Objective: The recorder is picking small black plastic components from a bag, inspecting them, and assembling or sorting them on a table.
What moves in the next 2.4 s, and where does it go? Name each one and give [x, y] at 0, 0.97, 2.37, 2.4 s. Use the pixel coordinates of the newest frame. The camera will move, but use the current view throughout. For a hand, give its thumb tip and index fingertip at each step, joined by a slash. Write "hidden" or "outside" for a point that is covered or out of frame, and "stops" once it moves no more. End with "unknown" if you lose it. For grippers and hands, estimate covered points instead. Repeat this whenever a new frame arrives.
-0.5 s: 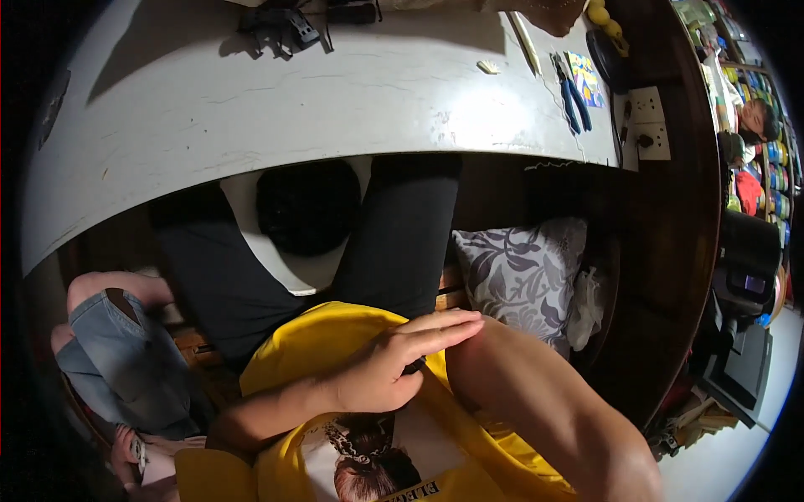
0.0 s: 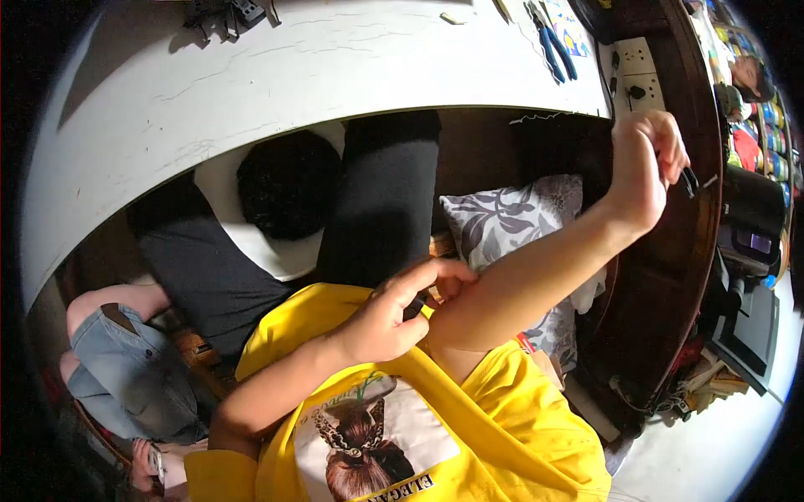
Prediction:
small black plastic part: [413, 307] [362, 252] hidden hidden
black plastic part with metal pin: [690, 182] [536, 129] hidden hidden
left hand: [421, 316]/[472, 275] [399, 254]/[401, 222] [297, 220]/[296, 220] [296, 218]/[297, 218]
right hand: [686, 141]/[684, 176] [552, 111]/[525, 111] [292, 225]/[288, 217] [290, 227]/[288, 217]

